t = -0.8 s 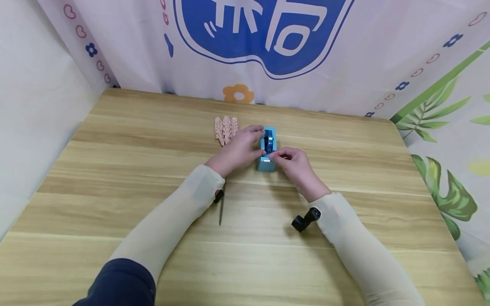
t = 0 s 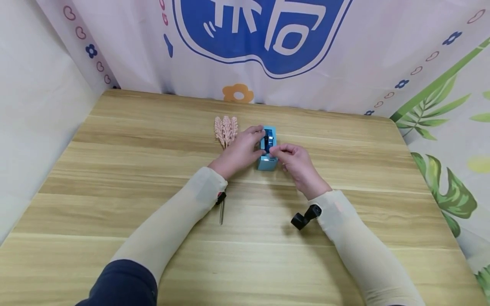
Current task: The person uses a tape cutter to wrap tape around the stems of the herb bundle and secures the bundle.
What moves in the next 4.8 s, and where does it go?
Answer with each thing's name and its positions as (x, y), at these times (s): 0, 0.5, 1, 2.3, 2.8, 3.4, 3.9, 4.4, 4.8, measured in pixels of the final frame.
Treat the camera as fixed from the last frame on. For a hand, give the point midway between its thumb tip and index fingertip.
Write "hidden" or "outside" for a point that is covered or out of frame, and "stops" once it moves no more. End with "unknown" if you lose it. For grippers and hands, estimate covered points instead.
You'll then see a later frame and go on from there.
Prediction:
clear tape strip: (269, 150) (269, 153) (269, 158) (271, 170) (271, 174) (272, 178) (271, 181) stops
right hand: (264, 150) (263, 154) (264, 162) (264, 180) (264, 186) (265, 194) (266, 198) (267, 202) (267, 205)

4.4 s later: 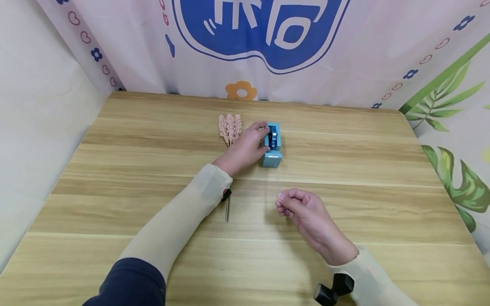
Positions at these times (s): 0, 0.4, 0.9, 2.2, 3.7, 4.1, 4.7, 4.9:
pink dried herb bundle: (230, 139) (230, 139) (230, 139) (230, 152) (221, 144) (208, 164) (218, 181) (223, 180)
right hand: (272, 199) (272, 202) (271, 206) (273, 207) (271, 209) (271, 208) stops

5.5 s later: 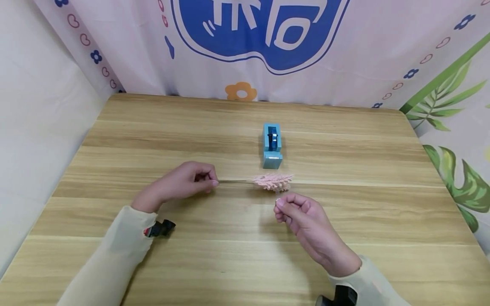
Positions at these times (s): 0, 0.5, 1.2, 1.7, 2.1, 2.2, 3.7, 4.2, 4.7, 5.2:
pink dried herb bundle: (245, 181) (271, 181) (295, 189) (300, 193) (302, 196) (302, 196) (298, 198) stops
left hand: (209, 186) (235, 185) (258, 191) (263, 194) (264, 196) (264, 196) (263, 200) (268, 191) (267, 195) (266, 195)

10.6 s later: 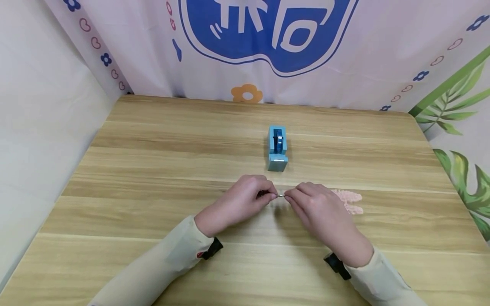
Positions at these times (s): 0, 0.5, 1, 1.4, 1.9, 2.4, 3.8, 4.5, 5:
pink dried herb bundle: (303, 197) (304, 196) (305, 194) (304, 196) (303, 193) (303, 193) (304, 191) (302, 187) (302, 185)
left hand: (270, 197) (268, 196) (269, 195) (269, 195) (271, 193) (270, 192) (269, 189) stops
right hand: (279, 198) (277, 197) (278, 196) (277, 195) (277, 193) (278, 193) (279, 190) stops

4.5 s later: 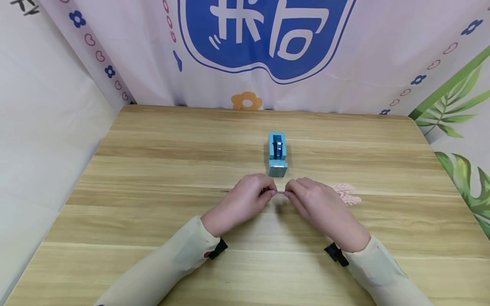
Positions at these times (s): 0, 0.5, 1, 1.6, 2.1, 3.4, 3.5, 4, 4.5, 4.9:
pink dried herb bundle: (302, 193) (302, 191) (303, 190) (302, 191) (302, 189) (301, 185) (301, 185) stops
clear tape strip: (280, 184) (280, 184) (279, 183) (279, 183) (279, 181) (279, 177) (278, 176) stops
left hand: (269, 194) (267, 193) (267, 191) (269, 192) (266, 190) (268, 185) (268, 186) (269, 184) stops
right hand: (279, 194) (277, 194) (277, 191) (279, 191) (278, 190) (277, 187) (277, 186) (277, 185) stops

